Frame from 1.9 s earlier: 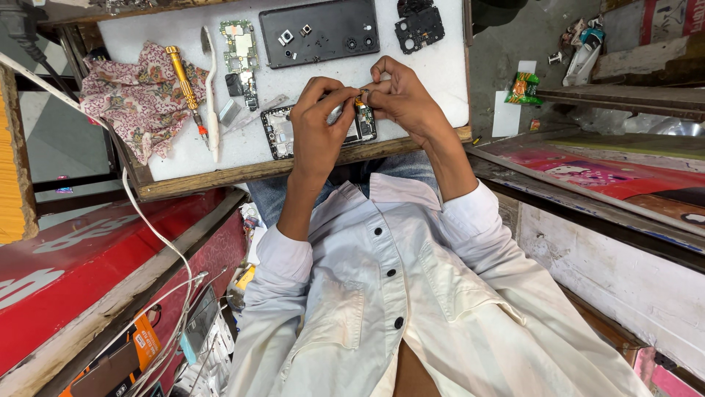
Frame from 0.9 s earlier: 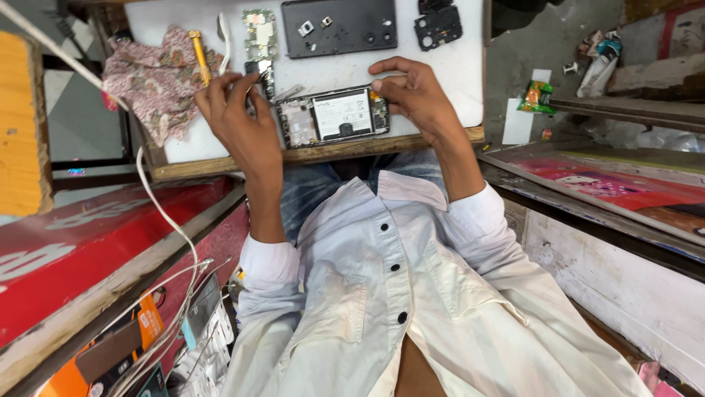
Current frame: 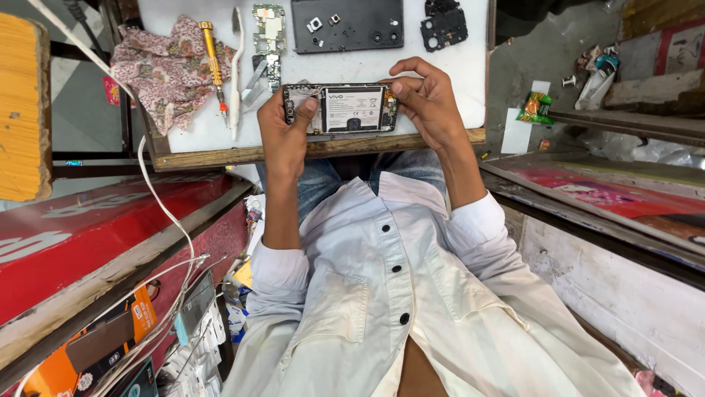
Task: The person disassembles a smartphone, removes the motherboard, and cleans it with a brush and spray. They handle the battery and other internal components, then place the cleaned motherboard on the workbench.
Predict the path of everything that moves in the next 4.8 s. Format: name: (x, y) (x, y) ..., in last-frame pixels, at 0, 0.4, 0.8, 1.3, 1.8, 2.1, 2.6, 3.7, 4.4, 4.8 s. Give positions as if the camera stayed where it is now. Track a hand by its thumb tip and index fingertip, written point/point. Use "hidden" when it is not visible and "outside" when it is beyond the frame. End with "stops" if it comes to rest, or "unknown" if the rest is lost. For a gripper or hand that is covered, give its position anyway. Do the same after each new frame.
opened phone frame with battery: (339, 108) (341, 108) (342, 100) (339, 99) (340, 98) (373, 123) (379, 155) (394, 160) (384, 149) (387, 149)
left hand: (317, 98)/(315, 88) (317, 99)/(315, 91) (311, 102)/(307, 90) (308, 99)/(305, 87) (317, 118)/(293, 105) (340, 153)/(319, 120) (362, 122)/(369, 95) (376, 125)/(374, 105) (375, 115)/(368, 89) (379, 108)/(371, 86)
right hand: (395, 85)/(394, 75) (396, 82)/(395, 74) (398, 83)/(397, 74) (398, 82)/(385, 76) (396, 86)/(388, 57) (402, 97)/(399, 67) (396, 132)/(399, 106) (400, 142)/(408, 115) (389, 127)/(392, 104) (391, 123)/(393, 100)

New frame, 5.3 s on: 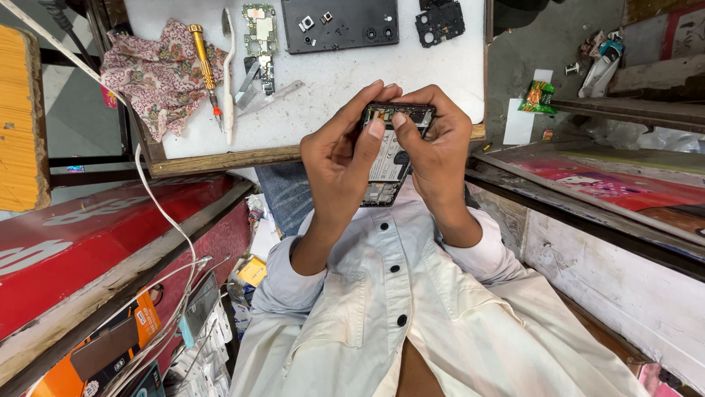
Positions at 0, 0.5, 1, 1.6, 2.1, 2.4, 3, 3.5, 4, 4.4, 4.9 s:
opened phone frame with battery: (388, 154) (385, 161) (395, 167) (390, 179) (389, 182) (389, 182) (389, 182) (386, 180) (375, 170) stops
left hand: (379, 123)/(376, 83) (371, 124)/(373, 88) (377, 127)/(385, 96) (379, 130)/(384, 99) (377, 138)/(383, 105) (377, 138)/(381, 105) (377, 141)/(380, 106) (375, 141)/(379, 111) (392, 166)/(391, 158) (393, 174)/(393, 168) (388, 179)/(391, 171)
right hand: (395, 112)/(397, 104) (394, 122)/(393, 106) (397, 130)/(393, 111) (403, 140)/(392, 119) (399, 146)/(391, 121) (402, 147)/(391, 122) (401, 147)/(392, 122) (402, 155)/(391, 123) (407, 164)/(408, 129) (405, 172)/(407, 137) (404, 176)/(408, 143)

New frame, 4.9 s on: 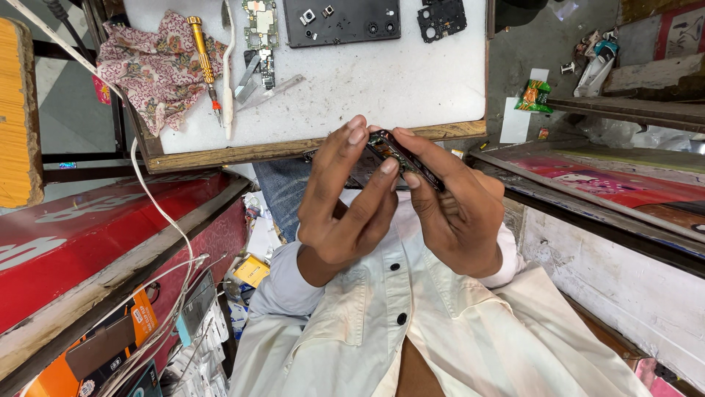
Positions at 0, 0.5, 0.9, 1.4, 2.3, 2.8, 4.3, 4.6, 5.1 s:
opened phone frame with battery: (374, 163) (383, 146) (404, 137) (408, 154) (385, 167) (386, 163) (374, 146) (375, 145) (387, 179)
left hand: (390, 170)/(393, 161) (395, 148)/(398, 128) (408, 149)/(412, 120) (404, 157)/(389, 121) (406, 152)/(389, 123) (406, 135)/(388, 113) (371, 143)/(373, 98) (374, 141)/(378, 98) (382, 174)/(380, 159)
right hand: (406, 167)/(410, 133) (409, 149)/(412, 102) (424, 135)/(426, 93) (422, 140)/(419, 109) (417, 144)/(416, 117) (419, 136)/(412, 113) (401, 109)/(396, 91) (402, 106)/(397, 94) (404, 143)/(399, 134)

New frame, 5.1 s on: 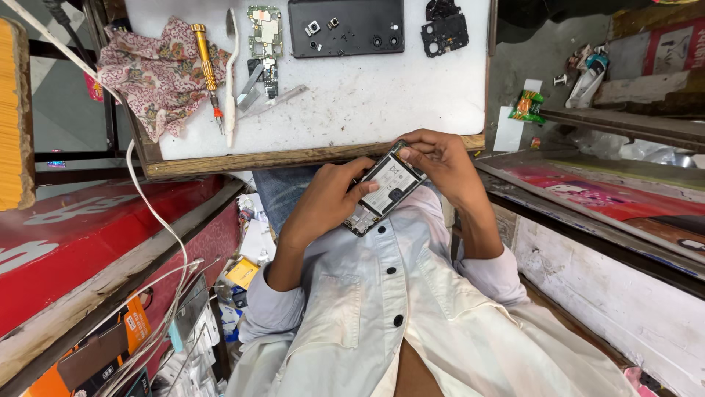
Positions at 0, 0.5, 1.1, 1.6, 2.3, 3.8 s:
opened phone frame with battery: (384, 189) (377, 151) (372, 124) (374, 126) (370, 125) (367, 125)
small black speaker module: (264, 74) (264, 74) (264, 74) (259, 74) (273, 84) (372, 83)
left hand: (380, 184)/(378, 169) (368, 150)/(362, 144) (347, 123)/(343, 124) (277, 86)/(259, 85) (262, 99)/(258, 88) (353, 73)/(349, 74)
right hand: (401, 154)/(396, 145) (388, 119)/(380, 107) (386, 98)/(380, 86) (392, 101)/(396, 98) (396, 100)/(404, 91) (372, 112)/(394, 82)

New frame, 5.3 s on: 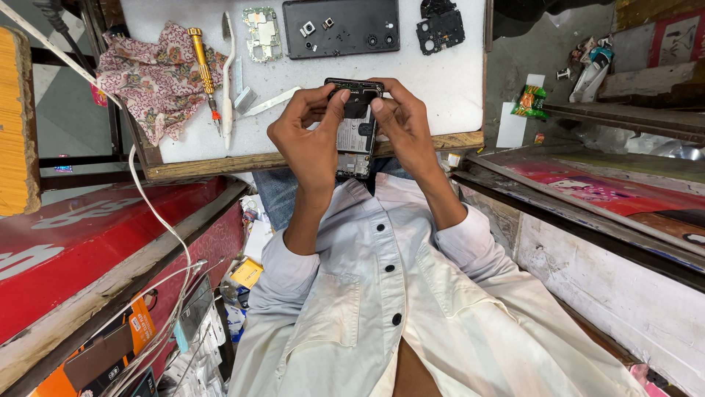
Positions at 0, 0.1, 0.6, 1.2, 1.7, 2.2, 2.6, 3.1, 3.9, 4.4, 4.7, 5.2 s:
opened phone frame with battery: (355, 129) (358, 130) (360, 131) (362, 136) (364, 139) (365, 138) (367, 138) (365, 142) (378, 126) (377, 90) (370, 96) (370, 96)
small black speaker module: (355, 98) (359, 102) (363, 101) (362, 110) (364, 112) (362, 105) (363, 106) (360, 109) (356, 104) (335, 94) (330, 98) (330, 98)
left hand: (344, 93)/(335, 87) (348, 97)/(339, 91) (324, 106)/(322, 92) (345, 109)/(345, 98) (359, 106)/(361, 98) (347, 102)/(355, 98) (350, 108)/(356, 98) (338, 107)/(351, 103) (341, 114)/(345, 109) (336, 116)/(323, 100) (328, 119)/(309, 106) (358, 120)/(321, 77)
right hand: (372, 98)/(362, 84) (373, 93)/(363, 91) (380, 90)/(372, 94) (373, 102)/(368, 102) (368, 104)/(366, 100) (369, 93)/(365, 99) (370, 90)/(366, 99) (371, 93)/(367, 105) (373, 110)/(378, 87) (425, 86)/(433, 58) (433, 81)/(431, 61) (402, 124)/(411, 61)

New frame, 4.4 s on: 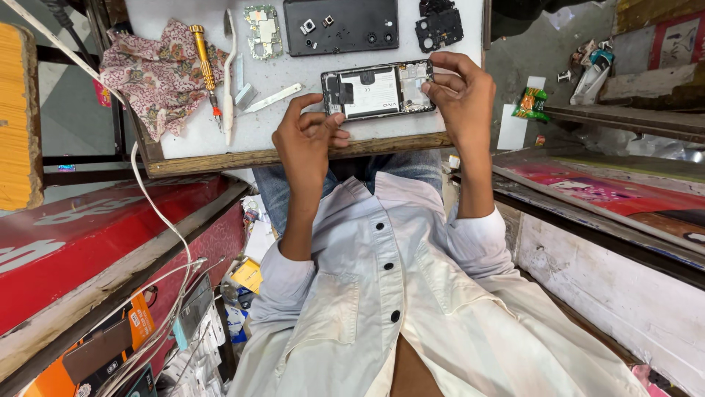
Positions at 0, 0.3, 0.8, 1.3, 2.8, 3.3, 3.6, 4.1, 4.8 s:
left hand: (337, 115)/(325, 100) (330, 117)/(310, 105) (359, 119)/(323, 77) (362, 126)/(327, 78) (361, 157)/(329, 124) (325, 128)/(323, 114) (331, 121)/(331, 112) (316, 132)/(330, 112) (323, 135)/(329, 121)
right hand: (425, 86)/(433, 59) (433, 81)/(430, 62) (402, 123)/(411, 61) (404, 122)/(414, 60) (406, 125)/(409, 66) stops

